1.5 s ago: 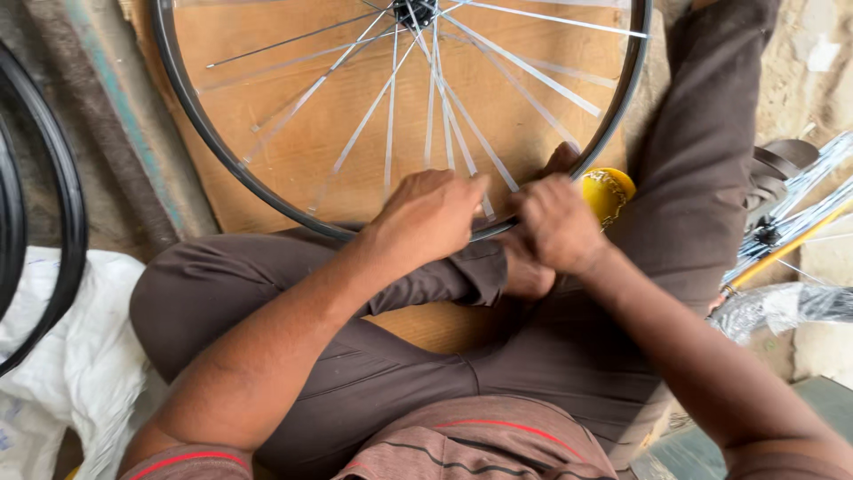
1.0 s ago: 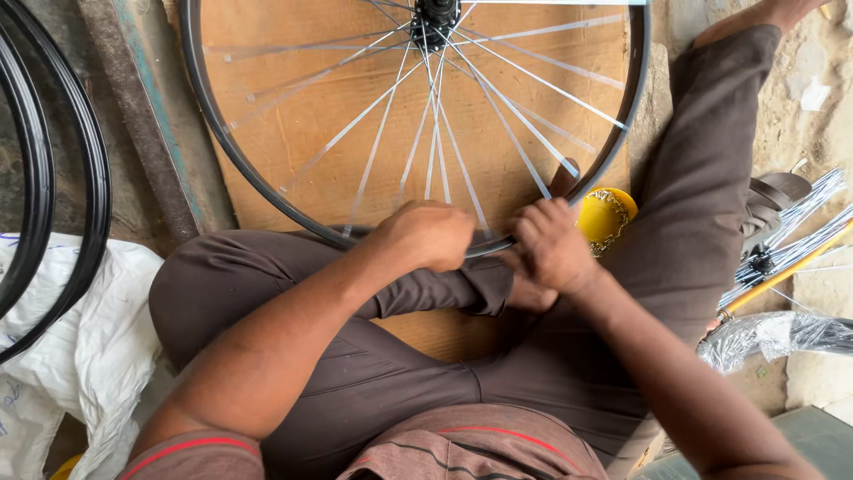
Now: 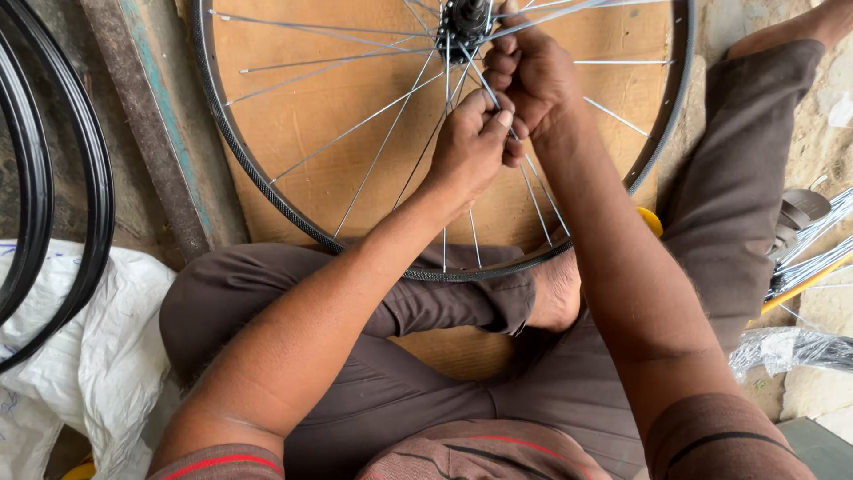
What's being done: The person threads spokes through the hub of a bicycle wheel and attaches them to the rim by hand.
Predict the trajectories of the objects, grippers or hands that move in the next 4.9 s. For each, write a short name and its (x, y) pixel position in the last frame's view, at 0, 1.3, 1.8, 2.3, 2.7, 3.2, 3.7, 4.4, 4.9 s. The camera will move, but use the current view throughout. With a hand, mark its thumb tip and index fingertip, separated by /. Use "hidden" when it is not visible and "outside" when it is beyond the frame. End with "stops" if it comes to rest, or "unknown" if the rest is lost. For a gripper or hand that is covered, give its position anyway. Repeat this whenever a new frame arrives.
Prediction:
black bicycle wheel with silver spokes: (460, 35) (452, 63) (435, 56) (434, 58) (426, 66) (430, 66) (432, 55) (437, 48) (446, 42)
left hand: (509, 109)/(513, 113) (582, 224)/(582, 223) (565, 202)/(559, 199) (560, 198)/(554, 189) (556, 194)/(548, 183) (555, 197)/(548, 186) (558, 202)/(548, 191) (563, 207)/(547, 191) (567, 208)/(548, 194)
right hand: (510, 16)/(509, 23) (619, 258)/(625, 258) (613, 257)/(620, 260) (621, 242)/(620, 232) (577, 224)/(580, 218) (568, 222)/(579, 224) (568, 226)/(580, 223) (569, 224)/(582, 223) (627, 242)/(629, 231)

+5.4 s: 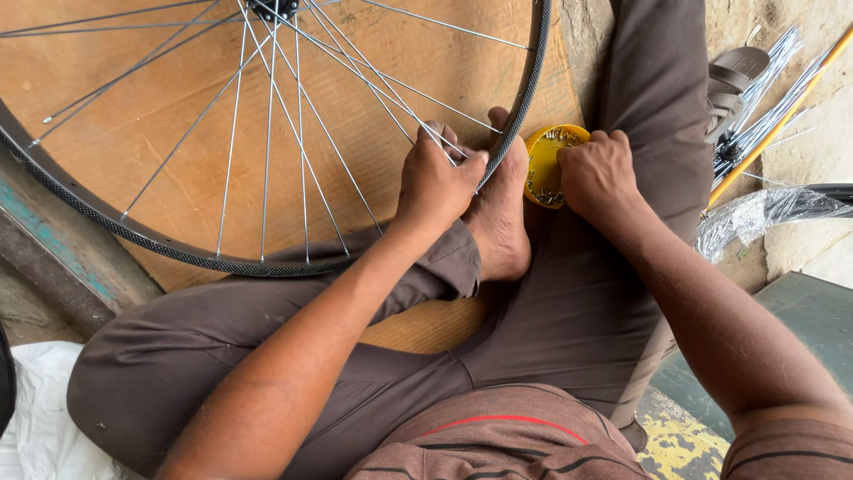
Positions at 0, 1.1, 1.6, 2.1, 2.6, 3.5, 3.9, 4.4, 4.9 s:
black bicycle wheel with silver spokes: (273, 5) outside (253, 10) (256, 34) (305, 13) (294, 28) (291, 24) (287, 12) (287, 5)
small silver spoke nipple: hidden hidden hidden hidden (455, 251) (465, 209) hidden hidden hidden
left hand: (482, 151)/(447, 139) (481, 155)/(449, 142) (459, 164)/(435, 155) (388, 198)/(358, 185) (451, 202)/(445, 194) (436, 181)/(432, 176) (436, 176)/(430, 172) (440, 179)/(433, 173) (443, 180)/(435, 174)
right hand: (571, 165)/(569, 171) (564, 169)/(565, 174) (530, 181)/(535, 181) (526, 181)/(526, 166) (463, 252)/(456, 247) (469, 212)/(472, 208) (471, 203)/(474, 203) (463, 204)/(466, 202) (466, 204)/(473, 200)

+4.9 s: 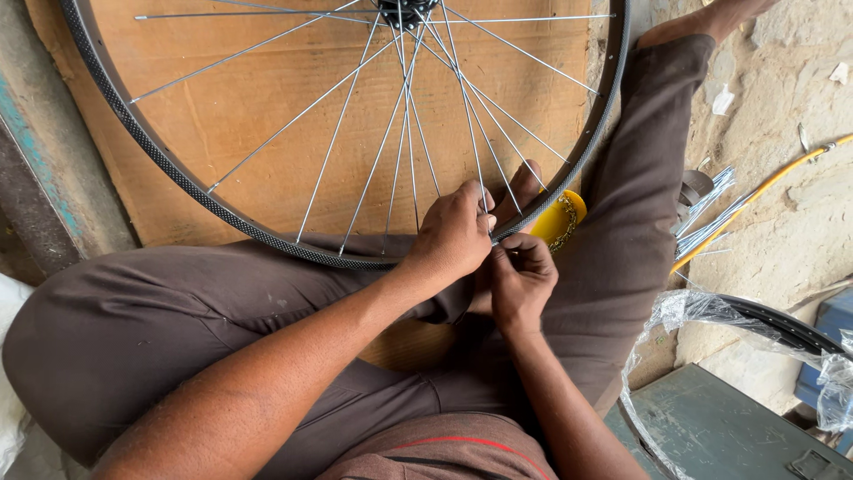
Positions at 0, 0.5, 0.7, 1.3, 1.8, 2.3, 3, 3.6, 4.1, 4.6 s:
black bicycle wheel with silver spokes: (405, 9) (403, 4) (406, 3) (406, 7) (404, 5) outside (377, 36) (377, 34) (362, 6) outside
left hand: (491, 217)/(485, 210) (491, 227)/(480, 199) (497, 224)/(478, 196) (492, 224)/(475, 195) (490, 225)/(470, 194) (484, 227)/(464, 196) (338, 279)/(340, 231) (363, 41)/(324, 5) (415, 107)/(414, 123) (445, 75)/(449, 73)
right hand: (496, 245)/(506, 244) (490, 247)/(500, 246) (489, 248)/(500, 246) (497, 254)/(503, 249) (504, 255)/(507, 245) (569, 188)/(565, 149) (454, 289)/(467, 266) (492, 62)/(514, 0) (437, 2)/(416, 18) (511, 234)/(508, 217)

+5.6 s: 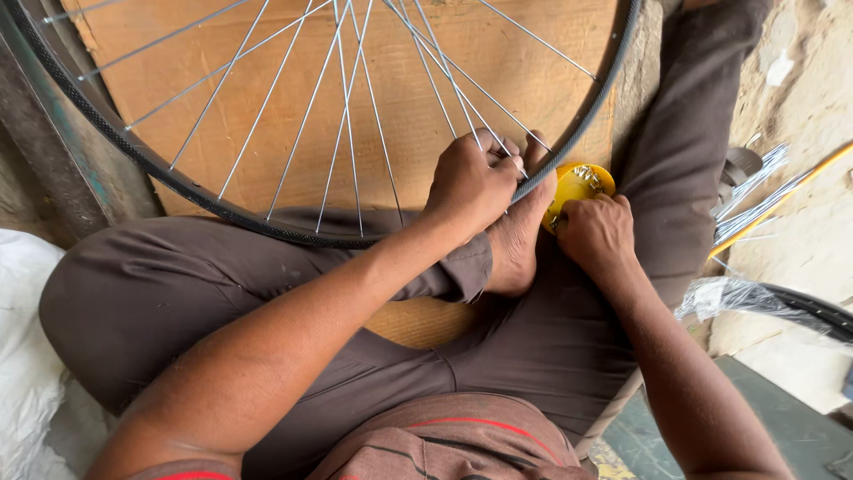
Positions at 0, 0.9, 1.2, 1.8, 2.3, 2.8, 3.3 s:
black bicycle wheel with silver spokes: (357, 3) (349, 0) outside outside outside outside outside
left hand: (516, 160)/(512, 161) (498, 161)/(492, 145) (496, 162)/(490, 148) (501, 167)/(492, 153) (504, 169)/(494, 155) (513, 178)/(490, 160) (517, 178)/(488, 161)
right hand: (560, 222)/(570, 225) (530, 190)/(535, 181) (520, 190)/(533, 179) (521, 191)/(538, 178) (521, 192)/(535, 183) (557, 201)/(566, 190) (557, 224)/(550, 210)

